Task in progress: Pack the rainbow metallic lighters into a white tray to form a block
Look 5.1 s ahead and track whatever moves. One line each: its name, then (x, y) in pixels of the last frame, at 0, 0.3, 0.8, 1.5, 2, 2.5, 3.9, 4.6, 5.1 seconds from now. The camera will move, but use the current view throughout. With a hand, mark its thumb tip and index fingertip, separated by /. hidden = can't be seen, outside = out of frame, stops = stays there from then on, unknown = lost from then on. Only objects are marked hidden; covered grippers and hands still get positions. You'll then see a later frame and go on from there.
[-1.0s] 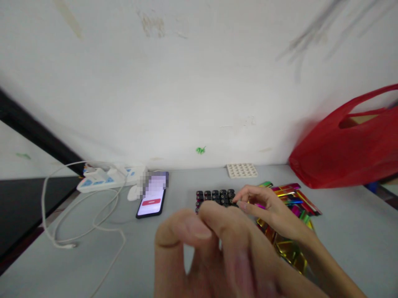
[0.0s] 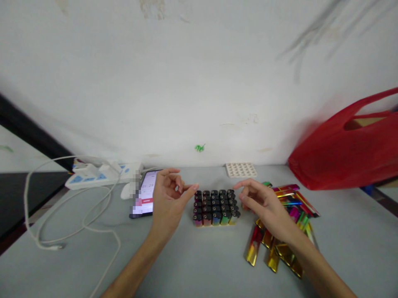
tray packed with rainbow lighters: (215, 208) (215, 208) (215, 208) (215, 206) (216, 200) (219, 200) (216, 203) stops
left hand: (199, 186)/(180, 173) (191, 182)/(187, 174) (196, 183)/(189, 178) (204, 226)/(200, 177) (203, 209)/(196, 173) (205, 203)/(196, 173) (215, 232)/(201, 174) (214, 236)/(199, 173) (190, 186)/(191, 168)
right hand: (238, 194)/(234, 190) (236, 198)/(232, 185) (228, 231)/(224, 184) (227, 225)/(222, 192) (228, 228)/(224, 189) (229, 222)/(225, 188) (229, 226)/(223, 184) stops

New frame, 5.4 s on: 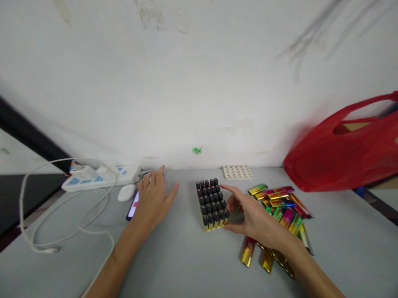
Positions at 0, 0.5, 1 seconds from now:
left hand: (176, 183)/(166, 168) (162, 187)/(153, 176) (155, 195)/(145, 185)

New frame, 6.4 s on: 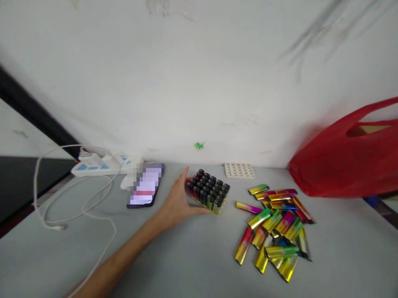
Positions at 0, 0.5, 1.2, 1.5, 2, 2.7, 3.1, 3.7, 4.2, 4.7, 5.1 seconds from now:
tray packed with rainbow lighters: (208, 191) (207, 190) (205, 178) (205, 170) (208, 162) stops
white slotted tray: (239, 171) (239, 171) (239, 171) (239, 171) (239, 171) (239, 168) (240, 171) (198, 196) (197, 207) (205, 214) (199, 214)
magenta and gold lighter: (249, 208) (249, 208) (249, 208) (249, 208) (249, 208) (249, 208) (249, 208) (249, 208) (244, 197) (240, 188) (225, 187)
left hand: (208, 210)/(189, 167) (205, 209)/(191, 169) (197, 194)/(186, 171) (198, 184)/(188, 164) (199, 175)/(193, 164) (204, 175)/(194, 162) (200, 179)/(190, 164) (201, 192)/(200, 189) (199, 202)/(208, 204) (208, 207)/(200, 188) (210, 211)/(209, 187)

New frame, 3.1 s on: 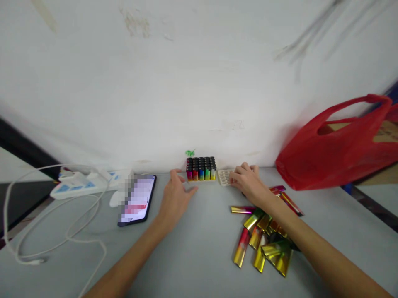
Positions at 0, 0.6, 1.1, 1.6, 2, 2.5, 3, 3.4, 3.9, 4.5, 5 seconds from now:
white slotted tray: (230, 177) (190, 208) (191, 218) (199, 224) (193, 225) (196, 228) (203, 235) (203, 235) (204, 236) (205, 235) (201, 236)
magenta and gold lighter: (243, 210) (243, 210) (237, 200) (233, 192) (219, 193) (225, 196) (230, 200) (232, 202) (229, 205) (216, 206) (208, 210)
left hand: (194, 187)/(183, 173) (196, 200)/(195, 197) (195, 211)/(204, 211) (204, 214)/(195, 195) (207, 218)/(203, 194) (206, 220)/(202, 209) (210, 225)/(209, 210) (208, 222)/(207, 212) stops
right hand: (231, 181)/(231, 183) (200, 221)/(196, 219) (233, 212)/(232, 207) (227, 193)/(231, 196) (222, 189)/(217, 192) (224, 201)/(219, 199) (229, 186)/(235, 210) (227, 193)/(237, 213) (224, 195)/(233, 217) (217, 197)/(208, 202) (205, 213)/(202, 207)

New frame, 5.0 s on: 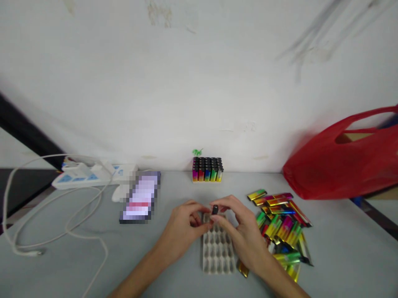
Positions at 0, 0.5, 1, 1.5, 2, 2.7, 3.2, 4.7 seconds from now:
magenta and gold lighter: (215, 213) (209, 213) (205, 210) stops
magenta and gold lighter: hidden hidden hidden hidden (236, 209) (235, 225) (233, 221) (237, 214)
left hand: (213, 224)/(214, 215) (210, 222)/(213, 218) (213, 220)/(206, 222) (212, 218)/(207, 219) (211, 217)/(208, 214) (213, 217)/(208, 213) (211, 217)/(207, 212) (212, 218)/(207, 216)
right hand: (212, 216)/(209, 209) (208, 218)/(202, 206) (249, 198)/(258, 186) (243, 202)/(246, 191) (230, 207)/(238, 195) (232, 234)/(233, 213) (232, 224)/(232, 210) (231, 203)/(240, 224)

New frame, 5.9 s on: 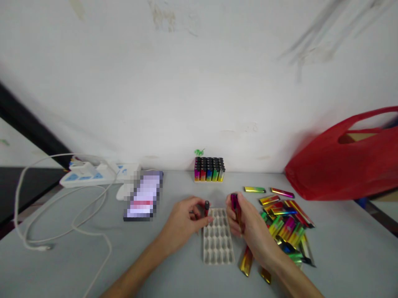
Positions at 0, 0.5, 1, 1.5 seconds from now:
magenta and gold lighter: (236, 209) (219, 207) (214, 208) (212, 209)
left hand: (214, 219)/(210, 208) (212, 222)/(209, 213) (214, 219)/(208, 218) (215, 218)/(206, 218)
right hand: (236, 193)/(228, 208) (217, 210)/(215, 203) (212, 211)/(209, 202) (257, 190)/(252, 187)

